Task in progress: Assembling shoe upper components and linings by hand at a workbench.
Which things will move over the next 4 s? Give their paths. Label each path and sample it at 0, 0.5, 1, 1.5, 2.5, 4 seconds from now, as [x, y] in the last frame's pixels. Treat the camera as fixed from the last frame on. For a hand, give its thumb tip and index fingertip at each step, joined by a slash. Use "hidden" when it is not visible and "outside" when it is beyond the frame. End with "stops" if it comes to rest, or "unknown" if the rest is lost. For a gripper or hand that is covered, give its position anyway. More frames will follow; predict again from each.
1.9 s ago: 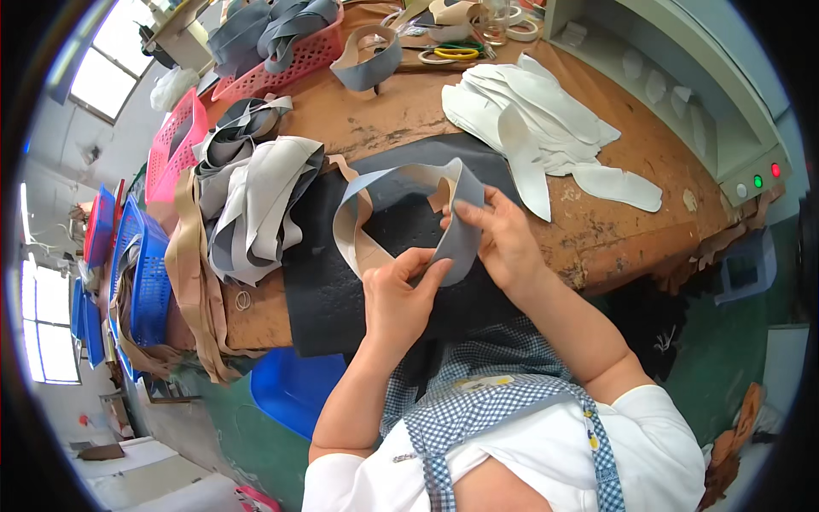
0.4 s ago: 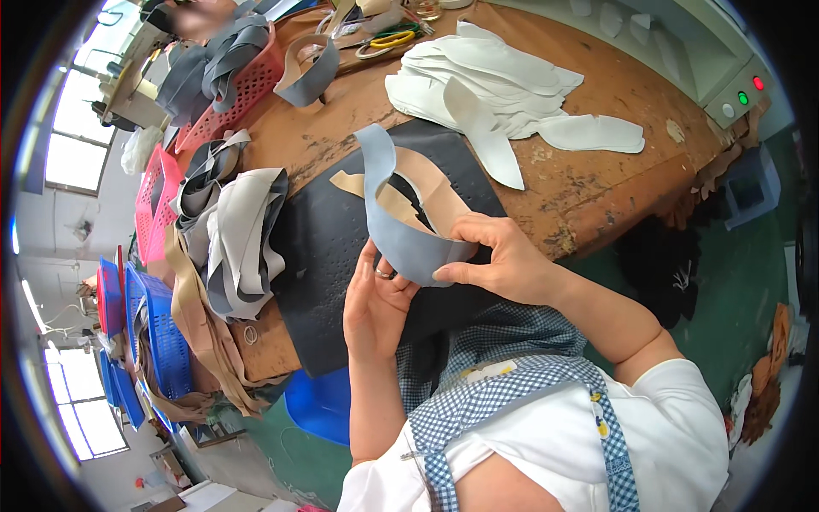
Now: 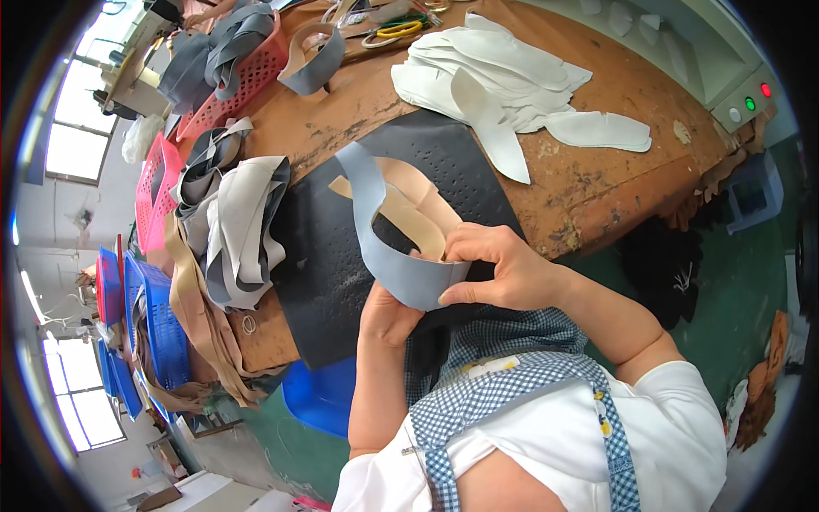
grey shoe upper loop with tan lining: [399, 230] [390, 242] [399, 244] [396, 243] [411, 238] [408, 252]
left hand: [395, 257]/[416, 246] [421, 284]/[422, 257] [364, 273]/[403, 262] [411, 289]/[409, 262] [413, 282]/[406, 267] [398, 274]/[392, 262]
right hand: [447, 307]/[455, 281] [442, 309]/[451, 283] [448, 297]/[467, 288] [455, 289]/[465, 286] [455, 298]/[467, 295] [440, 301]/[427, 283]

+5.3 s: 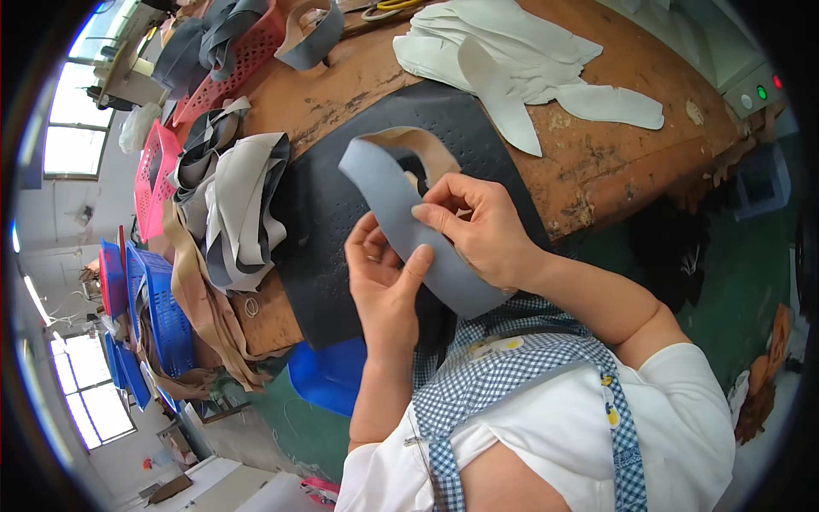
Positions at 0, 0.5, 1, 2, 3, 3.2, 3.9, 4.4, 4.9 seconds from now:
grey shoe upper loop with tan lining: [416, 218] [333, 182] [405, 220] [412, 230] [433, 235] [434, 233] [405, 251] [407, 246] [430, 264]
left hand: [428, 250]/[392, 220] [387, 230]/[403, 188] [414, 294]/[425, 248] [481, 214]/[468, 211] [518, 302]/[466, 231] [517, 302]/[467, 229] [506, 308]/[435, 244] [508, 305]/[444, 235] [516, 310]/[469, 251]
right hand: [416, 219]/[421, 218] [476, 165]/[470, 154] [458, 215]/[444, 195] [498, 176]/[475, 167] [503, 201]/[506, 197] [501, 199]/[504, 197] [472, 223]/[476, 218] [473, 227]/[478, 222] [504, 219]/[508, 216]

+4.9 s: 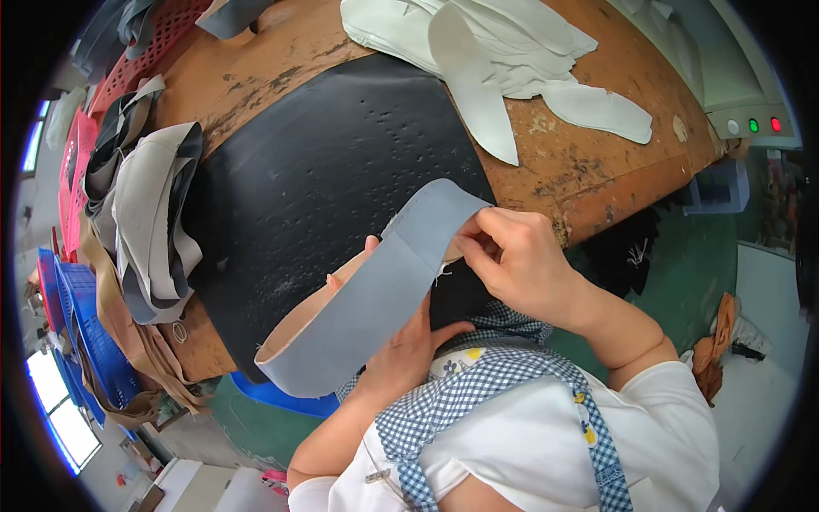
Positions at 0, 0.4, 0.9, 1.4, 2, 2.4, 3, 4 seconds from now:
grey shoe upper loop with tan lining: [374, 288] [375, 285] [384, 285] [345, 231] [304, 270] [305, 278] [312, 127] [373, 147]
left hand: [472, 333]/[418, 266] [462, 331]/[427, 266] [458, 324]/[439, 247] [468, 324]/[426, 233] [368, 332]/[399, 321] [301, 304]/[331, 297] [210, 201]/[164, 175] [380, 227]/[375, 228]
right hand: [466, 240]/[471, 236] [457, 239]/[471, 239] [495, 206]/[503, 180] [450, 164]/[456, 175] [393, 299]/[391, 277] [349, 303]/[361, 285] [350, 153]/[328, 137] [434, 130]/[431, 126]

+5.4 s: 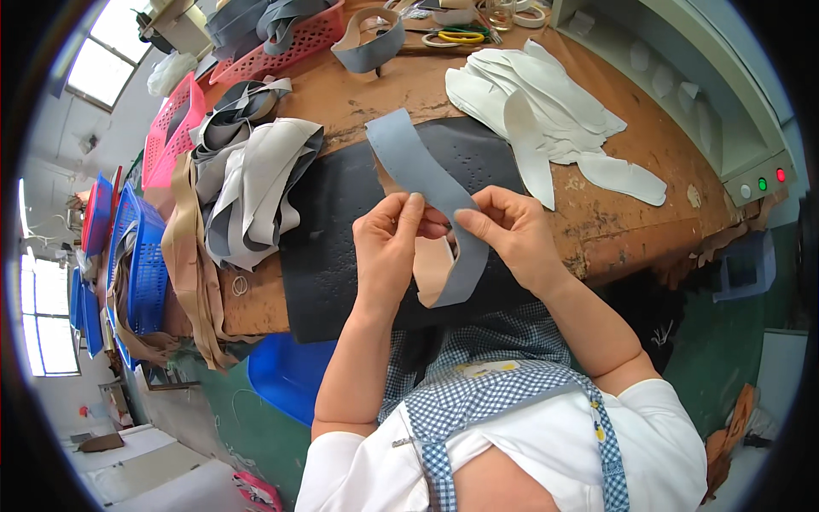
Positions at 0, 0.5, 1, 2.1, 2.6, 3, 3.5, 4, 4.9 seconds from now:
grey shoe upper loop with tan lining: [429, 205] [430, 202] [407, 225] [426, 185] [427, 186] [430, 187] [428, 188] [433, 183] [428, 230]
left hand: [427, 199]/[439, 208] [453, 235]/[459, 237] [434, 225]/[447, 228] [448, 257]/[443, 249] [445, 247]/[444, 240] [455, 238]/[453, 231] [454, 237]/[455, 229] [457, 256]/[458, 245] [350, 263]/[369, 260]
right hand: [462, 215]/[460, 217] [463, 213]/[455, 216] [465, 275]/[454, 254] [470, 224]/[458, 205] [471, 215]/[469, 206] [473, 213]/[474, 206] [469, 218]/[476, 210] [465, 193]/[470, 165] [449, 271]/[424, 254]

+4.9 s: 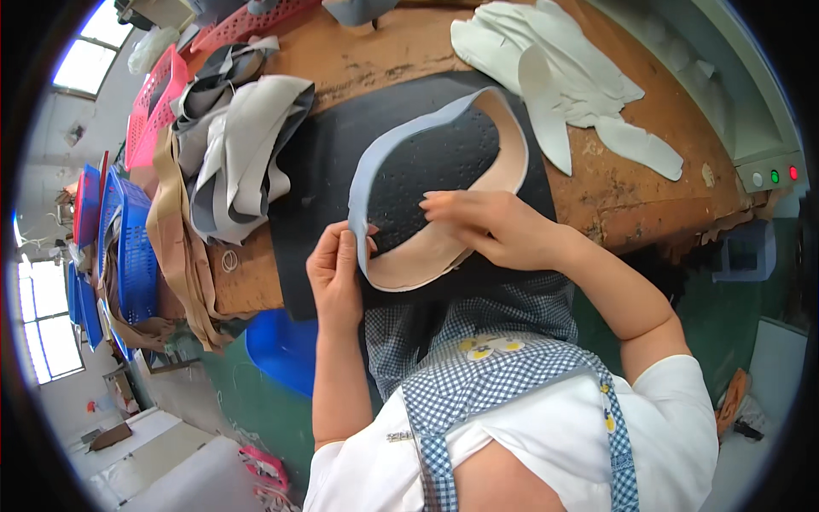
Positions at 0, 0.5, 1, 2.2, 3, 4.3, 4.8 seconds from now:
grey shoe upper loop with tan lining: [435, 192] [390, 265] [464, 216] [478, 212] [480, 251] [474, 168] [458, 148]
left hand: [348, 231]/[369, 227] [259, 250]/[277, 261] [459, 346]/[453, 336] [411, 258]/[413, 264] [387, 247]/[385, 233] [425, 275]/[425, 261] [455, 236]/[448, 225]
right hand: [458, 238]/[430, 219] [461, 300]/[430, 257] [441, 271]/[429, 249] [434, 264]/[429, 252] [425, 293]/[411, 243] [484, 255]/[468, 241] [478, 197]/[462, 194]

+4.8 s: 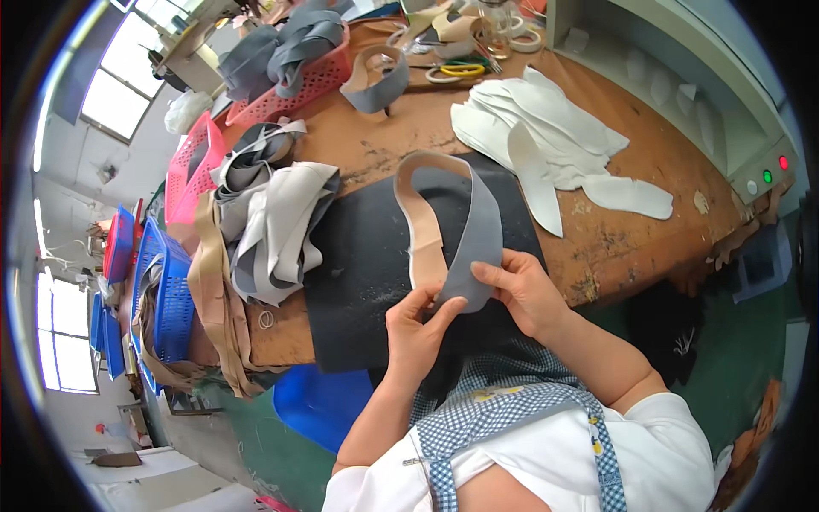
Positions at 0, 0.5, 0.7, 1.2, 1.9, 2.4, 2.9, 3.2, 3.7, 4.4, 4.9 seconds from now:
grey shoe upper loop with tan lining: [450, 233] [463, 240] [459, 242] [473, 243] [366, 63] stops
bundle of grey and white shoe uppers: [282, 230] [282, 230] [282, 230] [282, 230] [282, 230] [282, 230] [282, 230] [293, 240] [355, 265] [455, 214] [339, 187]
left hand: [461, 302]/[455, 293] [416, 245]/[409, 235] [421, 195]/[399, 187] [419, 203]/[414, 195] [379, 55]/[371, 55] [403, 84]/[408, 73] [350, 177]/[332, 161] [339, 245]/[325, 235] [366, 287]/[340, 256] [323, 157]/[300, 151] [268, 164]/[283, 149]
right hand: [478, 268]/[466, 265] [485, 254]/[476, 266] [476, 265]/[467, 272] [505, 244]/[488, 241] [471, 290]/[469, 284] [457, 297]/[456, 291] [472, 283]/[467, 282] [466, 278]/[460, 270] [390, 235]/[399, 220] [515, 193]/[515, 181] [532, 210]/[533, 190]

